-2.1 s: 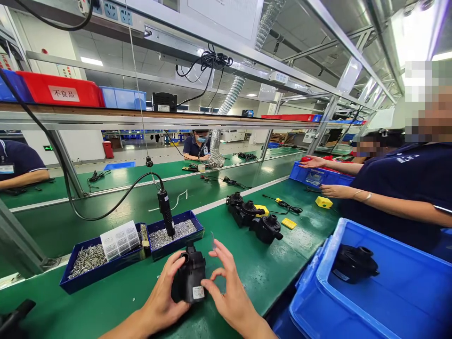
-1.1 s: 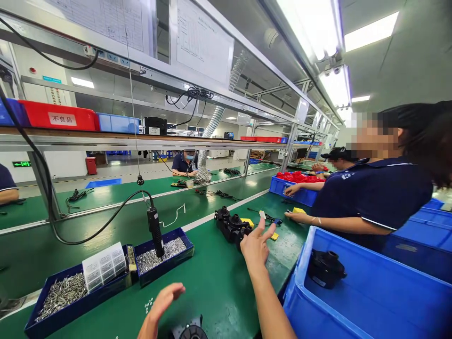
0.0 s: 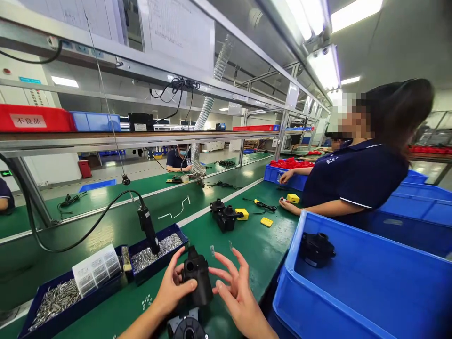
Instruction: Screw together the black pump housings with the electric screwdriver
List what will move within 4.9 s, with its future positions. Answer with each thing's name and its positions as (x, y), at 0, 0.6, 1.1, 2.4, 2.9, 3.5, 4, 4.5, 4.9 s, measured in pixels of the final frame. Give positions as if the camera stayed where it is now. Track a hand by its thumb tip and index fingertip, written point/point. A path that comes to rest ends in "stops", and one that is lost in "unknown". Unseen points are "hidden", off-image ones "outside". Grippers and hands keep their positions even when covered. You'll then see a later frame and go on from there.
black pump housing: (197, 277) (194, 274) (194, 273) (204, 303) (206, 315) stops
black pump housing: (227, 218) (227, 218) (227, 218) (227, 218) (221, 225) (191, 269) (183, 270) stops
left hand: (196, 283)/(184, 248) (192, 281)/(186, 247) (192, 280)/(185, 248) (183, 274)/(198, 261) (189, 270)/(188, 253) (198, 284)/(185, 247) (181, 278)/(181, 246) stops
right hand: (223, 276)/(232, 253) (206, 285)/(208, 254) (205, 285)/(207, 252) (227, 252)/(241, 229) (218, 218)/(228, 204) (196, 272)/(216, 236) (195, 266)/(202, 274) (189, 279)/(195, 284) (189, 281)/(195, 285)

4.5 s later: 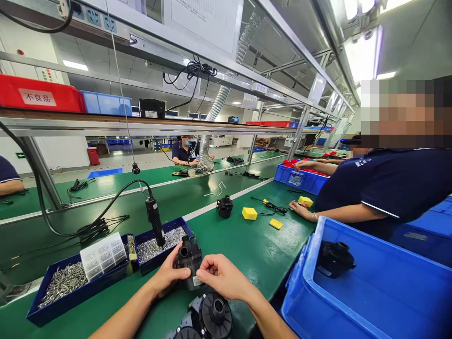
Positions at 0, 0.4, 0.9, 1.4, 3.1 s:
black pump housing: (189, 263) (189, 262) (187, 261) (186, 261) (382, 293)
left hand: (188, 271)/(188, 241) (188, 271)/(189, 242) (188, 271)/(189, 244) (187, 271)/(190, 246) (182, 249)/(188, 242)
right hand: (197, 276)/(202, 281) (197, 277)/(202, 282) (196, 274)/(201, 280) (195, 277)/(200, 280) (374, 253)/(385, 243)

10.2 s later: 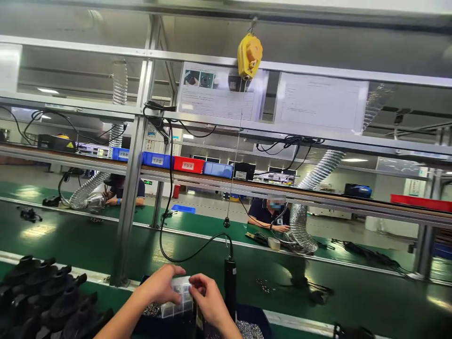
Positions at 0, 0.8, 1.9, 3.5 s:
black pump housing: (351, 334) (351, 334) (309, 305) (203, 282)
left hand: (177, 302)/(184, 274) (183, 284)/(185, 285) (222, 324)/(220, 286) (201, 275)/(204, 263)
right hand: (189, 289)/(188, 284) (201, 278)/(196, 280) (310, 273)/(328, 260) (211, 288)/(218, 312)

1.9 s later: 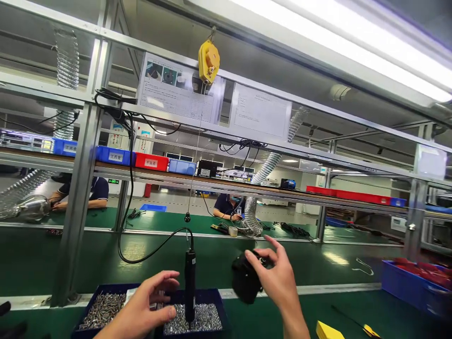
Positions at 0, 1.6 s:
black pump housing: (247, 276) (160, 277)
left hand: (174, 311)/(177, 277) (156, 270)/(163, 259)
right hand: (248, 251)/(261, 239) (162, 280)/(170, 301)

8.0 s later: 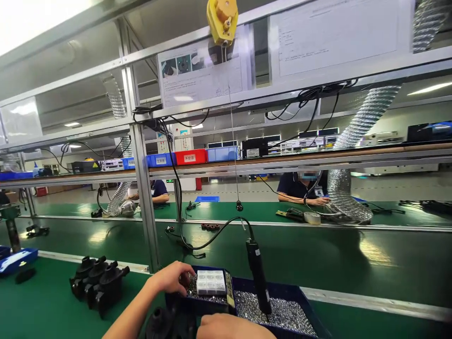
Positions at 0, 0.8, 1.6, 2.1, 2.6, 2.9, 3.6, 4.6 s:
handful of small screws: (186, 280) (190, 266) hidden hidden hidden hidden hidden (197, 284)
left hand: (186, 300)/(194, 280) (193, 270)/(191, 260) (201, 319)/(211, 301) (193, 334)/(217, 294) (189, 337)/(215, 290) outside/(215, 289) (179, 302)/(196, 271) (195, 287)/(200, 265)

